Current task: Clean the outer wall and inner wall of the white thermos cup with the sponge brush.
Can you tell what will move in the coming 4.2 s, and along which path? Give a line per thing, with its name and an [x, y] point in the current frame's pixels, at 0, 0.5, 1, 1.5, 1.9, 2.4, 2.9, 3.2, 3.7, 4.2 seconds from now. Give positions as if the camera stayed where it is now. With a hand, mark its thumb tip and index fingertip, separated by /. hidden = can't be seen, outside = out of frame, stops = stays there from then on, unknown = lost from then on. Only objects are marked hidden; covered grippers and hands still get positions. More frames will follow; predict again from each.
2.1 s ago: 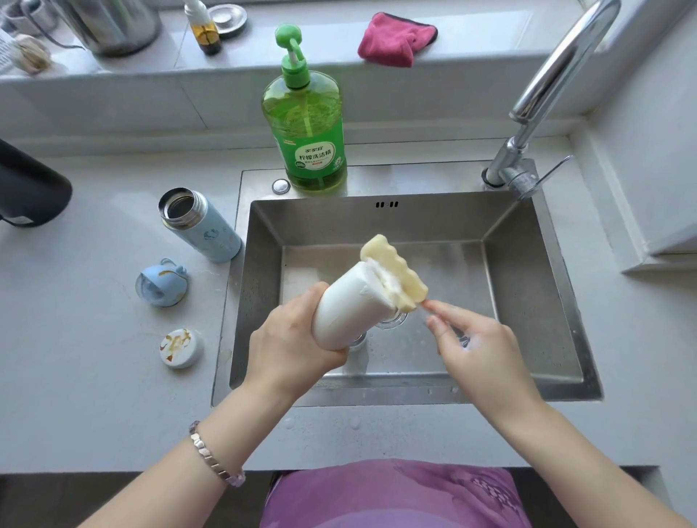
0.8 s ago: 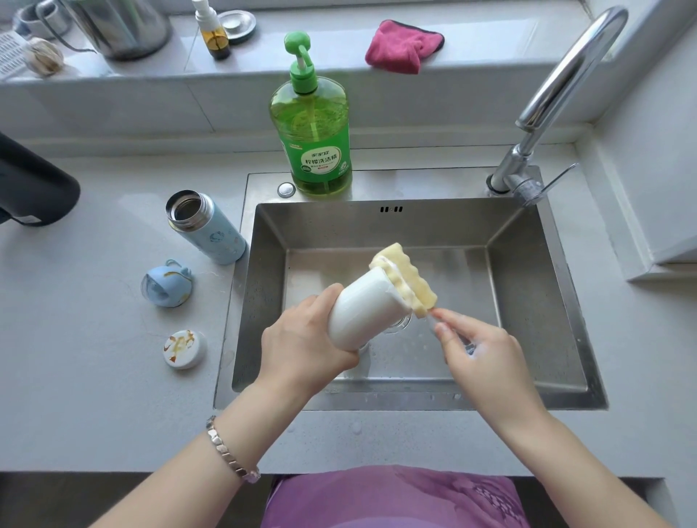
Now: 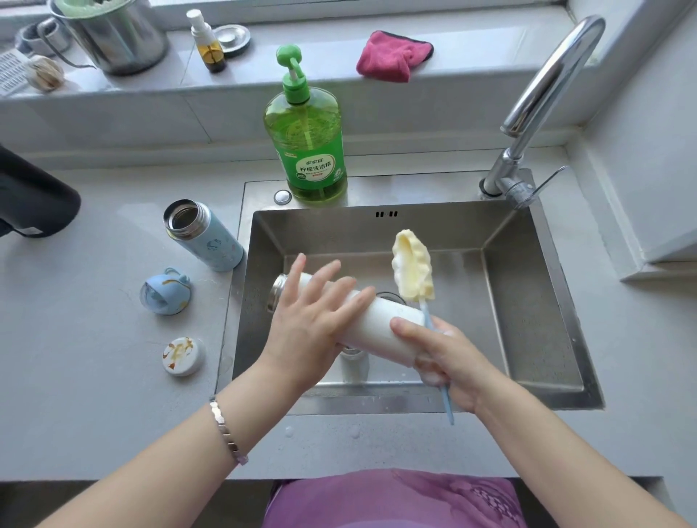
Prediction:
white thermos cup: [359, 319] [336, 313] [291, 333] [262, 348] [301, 351] [294, 341] [276, 313] [291, 330] [292, 360] [293, 346]
yellow sponge brush with blue handle: [419, 294] [396, 306] [392, 342] [421, 298] [377, 304] [389, 312] [396, 318] [394, 355] [387, 356] [385, 361]
left hand: [340, 324]/[365, 283] [350, 279]/[320, 271] [320, 361]/[339, 306] [300, 357]/[307, 305] [340, 352]/[334, 301] [334, 339]/[333, 288] [316, 318]/[306, 262] [319, 356]/[340, 305] [311, 394]/[334, 333] [316, 368]/[333, 319]
right hand: [378, 326]/[386, 321] [393, 332]/[394, 326] [407, 333]/[395, 323] [443, 310]/[438, 299] [404, 329]/[393, 313] [415, 341]/[406, 320] [419, 338]/[409, 318] [414, 353]/[405, 342] [404, 349]/[413, 367] [387, 362]/[392, 376]

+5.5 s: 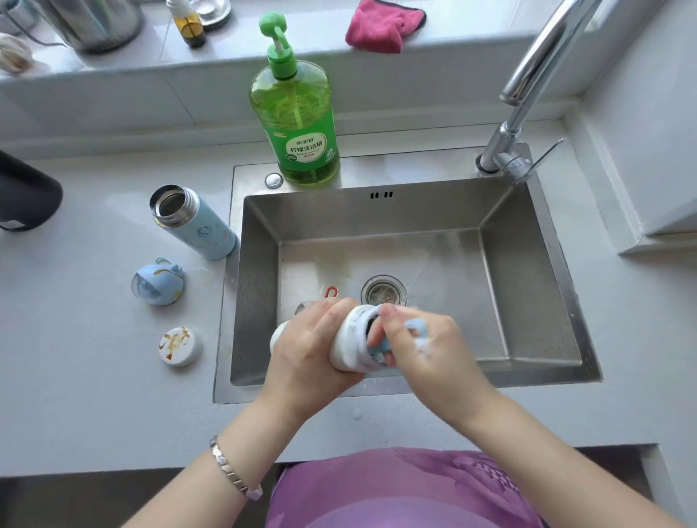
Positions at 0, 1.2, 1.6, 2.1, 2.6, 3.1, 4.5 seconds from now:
white thermos cup: [332, 339] [344, 342] [344, 333] [341, 331] [336, 334] [312, 334] [324, 332]
yellow sponge brush with blue handle: [388, 340] [376, 334] [376, 334] [382, 321] [365, 331] [374, 307] [353, 330]
left hand: [370, 353]/[360, 306] [369, 359]/[357, 308] [371, 354]/[356, 301] [361, 355]/[354, 298] [368, 355]/[345, 300] [344, 353]/[320, 300] [348, 352]/[330, 298]
right hand: [378, 301]/[371, 349] [379, 318]/[371, 328] [384, 322]/[372, 324] [408, 311]/[400, 301] [366, 316]/[368, 318] [417, 270]/[415, 277] [359, 313]/[353, 315]

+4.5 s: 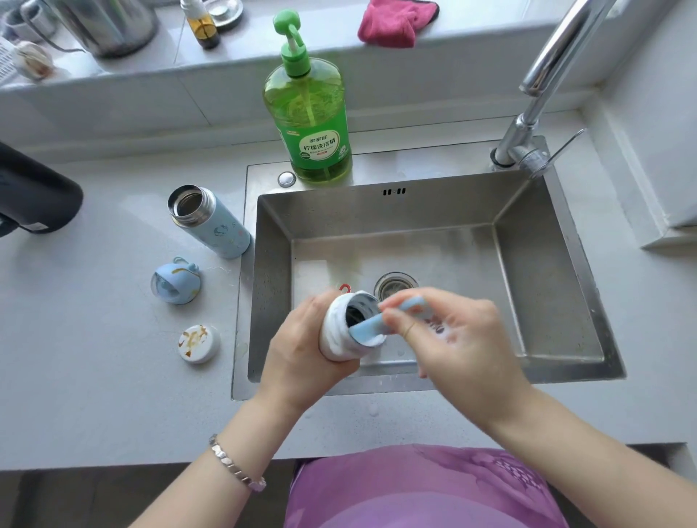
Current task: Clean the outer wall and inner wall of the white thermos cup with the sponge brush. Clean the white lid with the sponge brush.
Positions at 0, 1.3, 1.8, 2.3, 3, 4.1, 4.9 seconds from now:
white thermos cup: [340, 329] [334, 282] [317, 223] [314, 245] stops
yellow sponge brush with blue handle: [375, 326] [426, 255] [440, 263] [411, 262] [419, 278] [381, 311] [426, 298]
white domed lid with red loop: [343, 290] [343, 290] [343, 290] [343, 290] [326, 299] [351, 268] [351, 279]
left hand: [366, 348]/[348, 294] [354, 312]/[336, 261] [333, 253]/[320, 224] [326, 271]/[297, 239] [335, 319]/[324, 298] [374, 306]/[346, 264] [363, 275]/[345, 262]
right hand: [380, 309]/[374, 311] [522, 230]/[519, 231] [461, 294]/[460, 284] [429, 301]/[417, 294] [433, 318]/[426, 312] [412, 341]/[380, 309] [437, 345]/[428, 293]

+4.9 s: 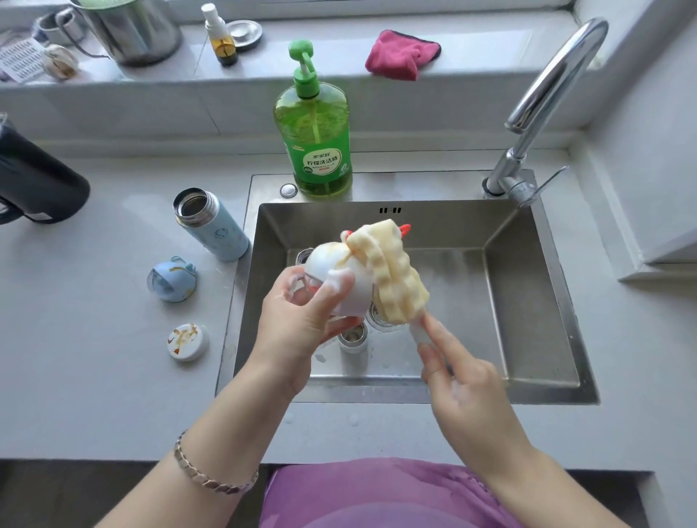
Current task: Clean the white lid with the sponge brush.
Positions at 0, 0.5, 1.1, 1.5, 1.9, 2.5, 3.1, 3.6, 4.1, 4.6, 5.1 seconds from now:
yellow sponge brush with blue handle: [407, 305] [392, 319] [377, 338] [402, 320] [388, 317] [391, 307] [396, 293] [408, 302] [403, 314] [407, 320] [404, 325]
white domed lid with red loop: [338, 279] [334, 309] [341, 307] [338, 315] [333, 309] [333, 297] [329, 284] [336, 297] [343, 314] [342, 323] [335, 312]
left hand: [350, 279]/[336, 269] [377, 341]/[351, 285] [360, 346]/[345, 280] [345, 350]/[337, 282] [352, 333]/[333, 276] [362, 321]/[328, 267] [356, 314]/[322, 263] [352, 337]/[331, 268] [361, 352]/[334, 288] [349, 362]/[344, 295] [370, 339]/[339, 274]
right hand: [414, 350]/[409, 300] [416, 361]/[395, 313] [401, 365]/[378, 331] [421, 349]/[400, 316] [399, 346]/[376, 314] [399, 336]/[383, 303] [398, 316]/[387, 302] [418, 328]/[403, 296] [410, 339]/[402, 316] [423, 339]/[412, 321] [413, 346]/[400, 336]

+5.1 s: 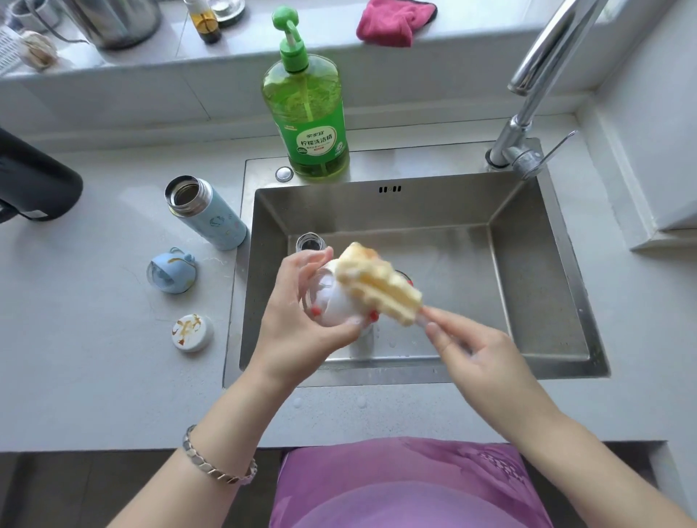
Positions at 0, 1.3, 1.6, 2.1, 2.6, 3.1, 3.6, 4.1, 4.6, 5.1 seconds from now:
yellow sponge brush with blue handle: [406, 306] [401, 295] [408, 293] [404, 295] [414, 306] [393, 301] [410, 282] [417, 283] [424, 300] [498, 300]
white domed lid with red loop: [334, 296] [341, 295] [346, 290] [337, 284] [334, 276] [330, 282] [355, 281] [361, 281] [424, 338] [424, 338]
left hand: [372, 322]/[337, 256] [370, 325]/[353, 258] [382, 336]/[346, 251] [364, 319]/[341, 238] [376, 308]/[324, 226] [361, 314]/[343, 263] [386, 319]/[359, 269] [380, 316]/[357, 267] [330, 280]/[325, 263] [399, 314]/[406, 309]
right hand: [417, 326]/[403, 317] [410, 321]/[385, 306] [416, 323]/[398, 305] [407, 323]/[383, 299] [421, 333]/[401, 306] [407, 335]/[388, 286] [416, 313]/[392, 289] [419, 313]/[407, 294] [430, 325]/[422, 304] [502, 313]/[494, 304]

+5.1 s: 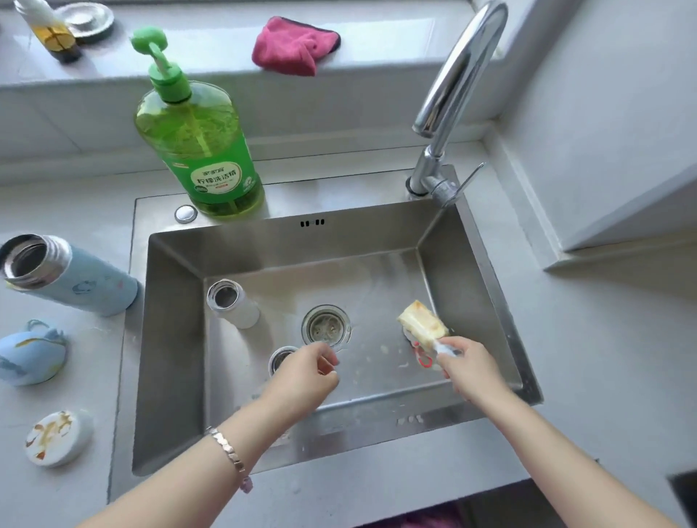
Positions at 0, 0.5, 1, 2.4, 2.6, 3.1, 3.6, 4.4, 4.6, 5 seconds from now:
yellow sponge brush with blue handle: [433, 339] [472, 316] [469, 314] [306, 395] [313, 381] [299, 365] [309, 375] [320, 372] [309, 356] [277, 391]
white domed lid with red loop: [415, 337] [427, 320] [414, 320] [205, 408] [234, 410] [224, 388] [183, 367] [206, 380] [213, 392] [205, 403]
left hand: [331, 372]/[338, 365] [421, 339]/[417, 307] [423, 340]/[401, 310] [279, 415]/[217, 358] [298, 412]/[233, 364] [278, 397]/[222, 351] [253, 378]/[193, 325] [265, 394]/[215, 343] [272, 402]/[230, 351] [277, 406]/[224, 356]
right hand: [439, 353]/[430, 342] [478, 329]/[464, 312] [477, 326]/[464, 312] [333, 432]/[301, 377] [338, 415]/[313, 357] [315, 392]/[289, 342] [333, 394]/[298, 374] [345, 381]/[313, 357] [336, 389]/[312, 365] [299, 415]/[273, 393]

